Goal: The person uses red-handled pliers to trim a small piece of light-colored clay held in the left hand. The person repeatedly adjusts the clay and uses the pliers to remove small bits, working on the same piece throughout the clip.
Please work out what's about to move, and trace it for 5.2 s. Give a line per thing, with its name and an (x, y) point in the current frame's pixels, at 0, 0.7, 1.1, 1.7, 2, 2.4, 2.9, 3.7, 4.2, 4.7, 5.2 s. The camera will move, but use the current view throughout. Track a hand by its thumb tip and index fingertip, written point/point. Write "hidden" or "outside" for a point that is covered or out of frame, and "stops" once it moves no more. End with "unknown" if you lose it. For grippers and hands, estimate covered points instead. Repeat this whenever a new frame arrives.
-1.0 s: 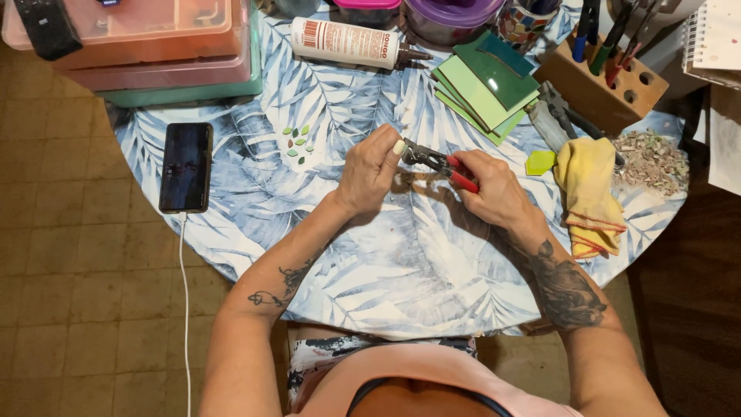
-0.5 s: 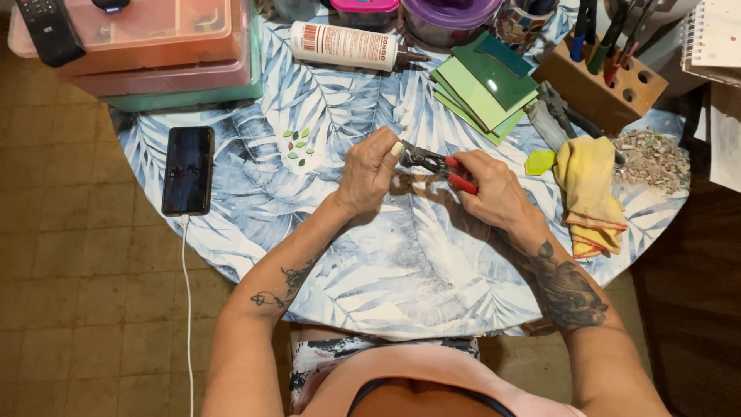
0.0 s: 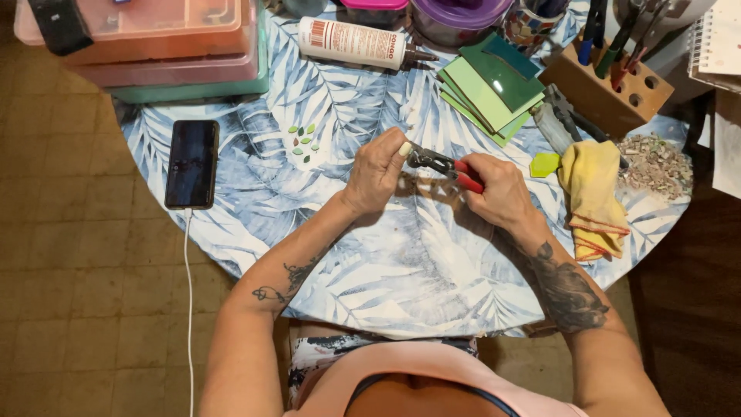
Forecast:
red-handled pliers: (446, 166) (447, 169) (447, 170) (443, 166) (440, 166) (441, 167) (442, 167) (444, 165) (494, 159) (482, 169) (479, 177)
small light-colored clay piece: (409, 147) (409, 152) (410, 153) (407, 144) (405, 144) (406, 145) (406, 146) (406, 147) (445, 175) stops
left hand: (405, 145)/(403, 161) (408, 151)/(401, 162) (408, 151)/(400, 162) (397, 141)/(400, 161) (401, 145)/(396, 161) (402, 145)/(397, 162) (403, 145)/(398, 162) (400, 147)/(399, 163) (441, 173)/(434, 189) (436, 173)/(431, 194) (438, 176)/(437, 195)
right hand: (461, 187)/(460, 168) (461, 192)/(454, 158) (462, 193)/(455, 162) (460, 193)/(453, 162) (453, 194)/(449, 161) (457, 194)/(452, 165) (457, 193)/(451, 161) (461, 189)/(454, 165) (454, 190)/(464, 164) (443, 192)/(451, 174) (441, 189)/(449, 174)

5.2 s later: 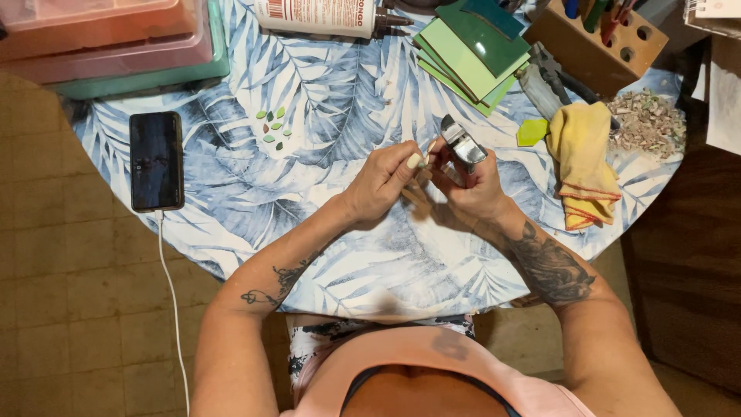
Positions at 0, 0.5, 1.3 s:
red-handled pliers: (461, 152) (458, 150) (477, 121)
left hand: (416, 155)/(417, 175) (410, 148)/(407, 158) (262, 140)/(256, 140)
right hand: (422, 168)/(429, 151) (435, 164)/(435, 145) (448, 144)/(443, 133)

